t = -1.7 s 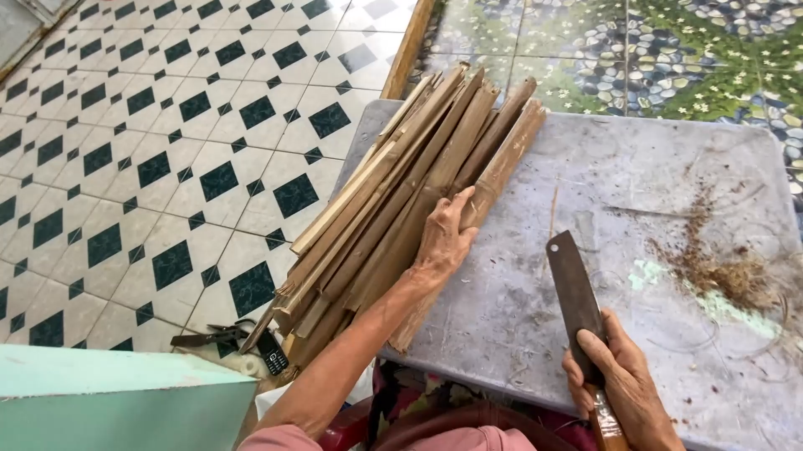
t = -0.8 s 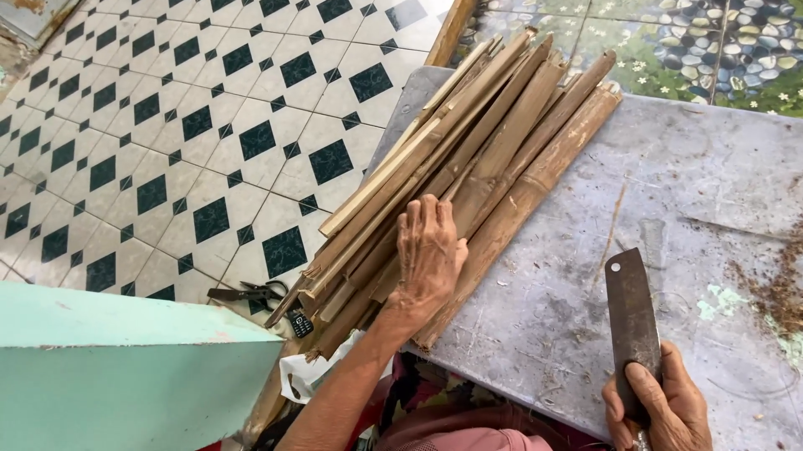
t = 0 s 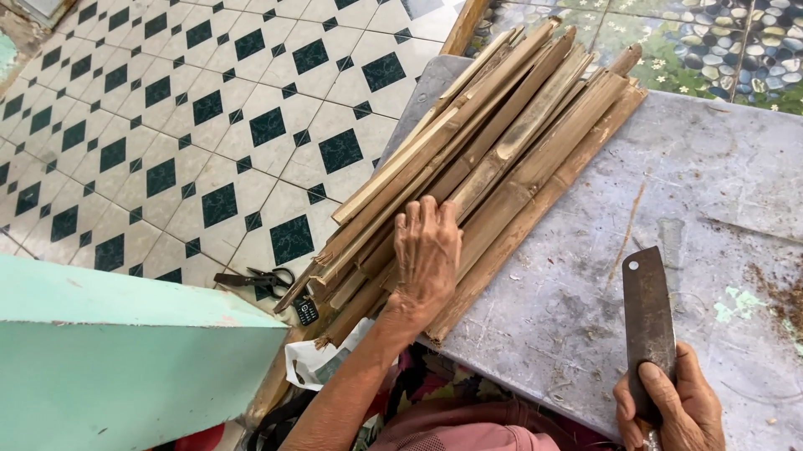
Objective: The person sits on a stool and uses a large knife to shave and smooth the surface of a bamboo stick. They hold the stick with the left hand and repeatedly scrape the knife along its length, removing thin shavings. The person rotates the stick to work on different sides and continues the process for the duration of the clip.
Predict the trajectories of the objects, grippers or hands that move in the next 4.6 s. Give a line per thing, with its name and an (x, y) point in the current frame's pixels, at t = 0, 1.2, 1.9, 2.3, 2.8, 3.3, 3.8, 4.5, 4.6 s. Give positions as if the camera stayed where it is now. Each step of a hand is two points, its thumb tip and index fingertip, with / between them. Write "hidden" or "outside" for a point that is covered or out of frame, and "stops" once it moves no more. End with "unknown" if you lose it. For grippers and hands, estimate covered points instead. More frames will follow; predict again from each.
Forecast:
large knife with wooden handle: (652, 356) (654, 362) (658, 366) (710, 421) outside outside outside outside outside
split bamboo stick with pale hollow side: (467, 194) (484, 195) (554, 177) (581, 250) (680, 366) (638, 372) (604, 396) (523, 393) (530, 389)
left hand: (455, 228)/(448, 211) (473, 231)/(469, 214) (463, 236)/(468, 230) (494, 335)/(502, 298) (503, 432)/(503, 395) (539, 428)/(536, 361) (521, 450)/(525, 374) (480, 447)/(483, 369) (493, 443)/(500, 372)
right hand: (646, 366)/(649, 366) (647, 366)/(640, 358) (654, 366)/(645, 361) (720, 409)/(700, 411) outside/(694, 379) outside/(614, 395) outside/(636, 396) outside/(762, 389) outside/(678, 402)

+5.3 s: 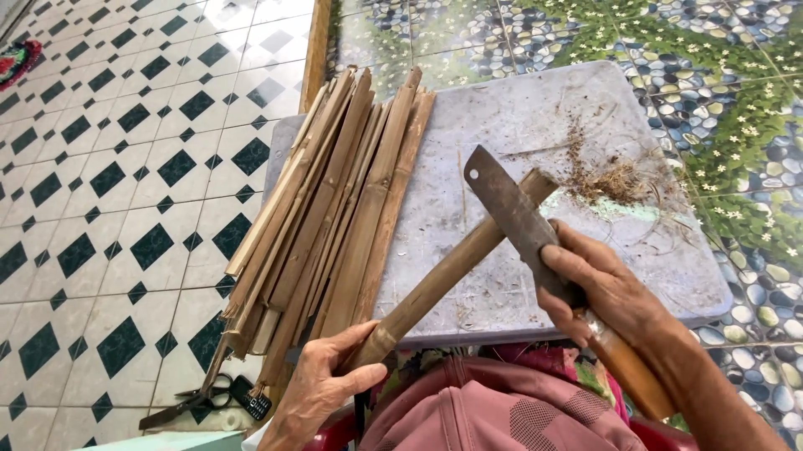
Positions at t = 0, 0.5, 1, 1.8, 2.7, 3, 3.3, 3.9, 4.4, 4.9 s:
large knife with wooden handle: (552, 269) (552, 268) (561, 265) (512, 306) (521, 297) (507, 319) (501, 322) (590, 256) (496, 326) (551, 279)
split bamboo stick with pale hollow side: (399, 322) (397, 329) (395, 329) (403, 285) (396, 279) (406, 277) (415, 279) (394, 277) (311, 251) (426, 292)
left hand: (383, 368)/(384, 320) (379, 375)/(386, 328) (379, 376)/(382, 326) (388, 316)/(375, 292) (374, 304)/(375, 274) (385, 301)/(378, 271) (392, 310)/(382, 271) (381, 319)/(380, 288) (351, 261)/(347, 232) (314, 325)/(409, 288)
right hand: (547, 254)/(533, 256) (551, 257)/(530, 249) (553, 243)/(540, 266) (500, 293)/(485, 297) (511, 276)/(500, 279) (489, 297)/(482, 303) (495, 306)/(479, 307) (585, 237)/(568, 237) (485, 321)/(437, 284) (543, 266)/(512, 218)

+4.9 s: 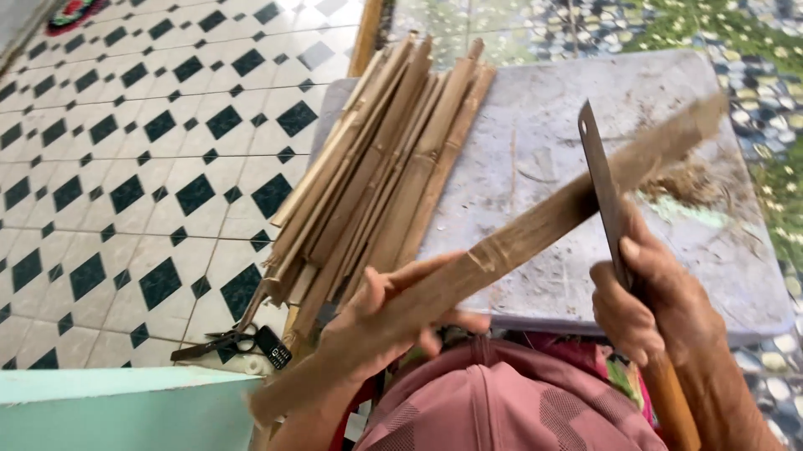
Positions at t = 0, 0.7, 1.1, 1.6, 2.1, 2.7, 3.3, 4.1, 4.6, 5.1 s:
large knife with wooden handle: (627, 263) (617, 284) (599, 311) (668, 265) (561, 337) (680, 251) (592, 281) (537, 326) (537, 315) (558, 301)
split bamboo stick with pale hollow side: (487, 261) (507, 265) (496, 267) (478, 288) (479, 281) (474, 304) (472, 265) (464, 255) (449, 268) (441, 259)
left hand: (374, 276)/(465, 256) (441, 354)/(464, 307) (427, 366)/(451, 313) (412, 361)/(431, 328) (420, 350)/(434, 302) (414, 375)/(435, 324) (435, 340)/(428, 287) (437, 306)/(428, 256) (438, 312)/(426, 264) (423, 314)/(423, 275)
right hand: (622, 248)/(591, 195) (615, 266)/(599, 209) (587, 285)/(555, 215) (671, 247)/(653, 171) (540, 322)/(532, 324) (679, 229)/(645, 207) (583, 262)/(574, 195) (509, 309)/(494, 312) (524, 306)/(518, 306) (549, 290)/(540, 292)

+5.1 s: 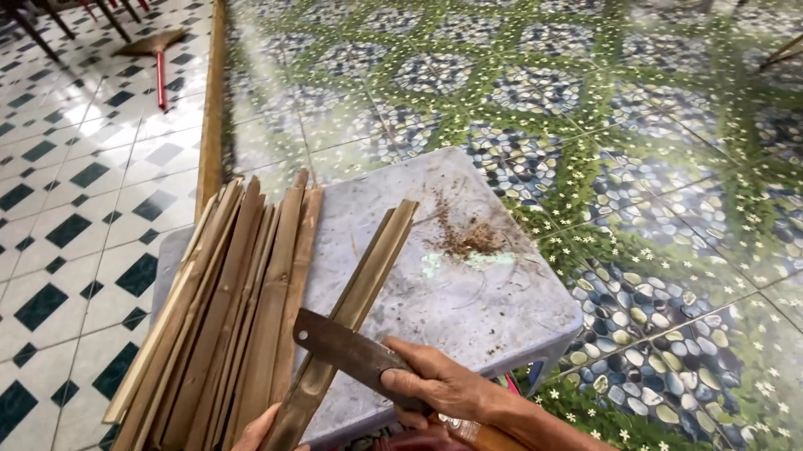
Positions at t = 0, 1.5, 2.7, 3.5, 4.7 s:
large knife with wooden handle: (395, 381) (451, 319) (447, 322) (429, 383) (412, 358)
split bamboo stick with pale hollow side: (317, 373) (310, 420) (307, 435) (316, 423) (300, 423)
left hand: (312, 442)/(305, 398) outside/(306, 424) outside/(304, 422) outside/(317, 405) (299, 450)/(299, 428)
right hand: (382, 375)/(382, 378) (438, 310)/(426, 304) (433, 313)/(426, 312) (408, 367)/(394, 362) (397, 347)/(386, 342)

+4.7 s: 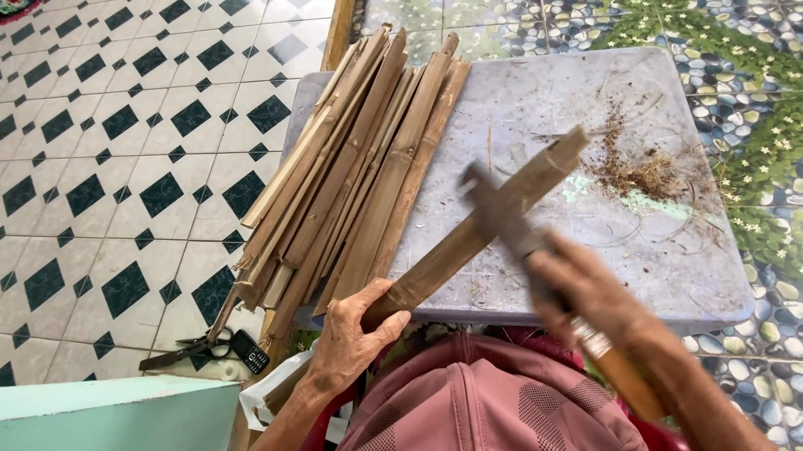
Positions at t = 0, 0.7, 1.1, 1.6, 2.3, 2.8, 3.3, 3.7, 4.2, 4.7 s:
large knife with wooden handle: (546, 276) (592, 243) (523, 311) (598, 252) (587, 269) (518, 317) (582, 260) (504, 328) (530, 292) (532, 289)
split bamboo stick with pale hollow side: (412, 289) (408, 299) (430, 286) (411, 302) (403, 274) (424, 297) (402, 330) (411, 308) (410, 316) (399, 325)
left hand: (408, 312)/(408, 293) (392, 330)/(392, 309) (417, 316)/(424, 293) (402, 327)/(410, 320) (410, 305)/(403, 240) (412, 338)/(423, 268) (390, 361)/(414, 295) (412, 333)/(425, 329) (405, 344)/(413, 346) (393, 354)/(400, 358)
right hand: (536, 257)/(516, 249) (593, 229)/(562, 210) (516, 303)/(493, 298) (591, 240)/(572, 238) (585, 255)/(566, 255) (505, 302)/(489, 302) (580, 242)/(551, 230) (488, 311)/(469, 303) (514, 276)/(515, 291) (517, 272)/(505, 281)

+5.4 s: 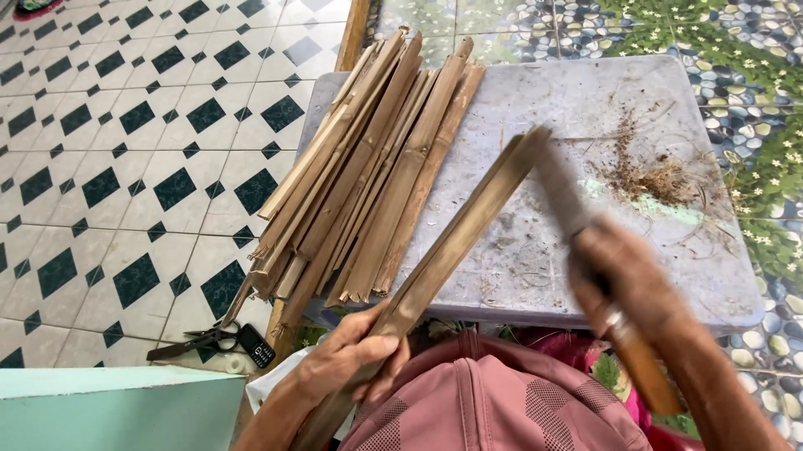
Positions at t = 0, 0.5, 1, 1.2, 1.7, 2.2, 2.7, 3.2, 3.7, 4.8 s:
large knife with wooden handle: (592, 257) (519, 306) (505, 313) (541, 273) (534, 294) (618, 220) (513, 328) (553, 298) (610, 253) (597, 229)
split bamboo stick with pale hollow side: (404, 311) (420, 295) (427, 299) (427, 308) (436, 312) (412, 344) (416, 275) (413, 287) (378, 276) (302, 160)
left hand: (399, 344)/(395, 366) (412, 326)/(440, 296) (425, 324)/(446, 305) (421, 336)/(427, 338) (427, 342)/(436, 336) (417, 362)/(410, 377) (416, 297)/(430, 241) (404, 320)/(429, 275) (376, 312)/(381, 282) (293, 131)/(322, 152)
right hand: (584, 232)/(573, 248) (511, 295)/(487, 290) (504, 299)/(496, 274) (538, 264)/(525, 273) (517, 284)/(510, 290) (617, 205)/(588, 204) (498, 323)/(467, 306) (543, 289)/(520, 285) (597, 232)/(581, 213) (584, 208)/(582, 217)

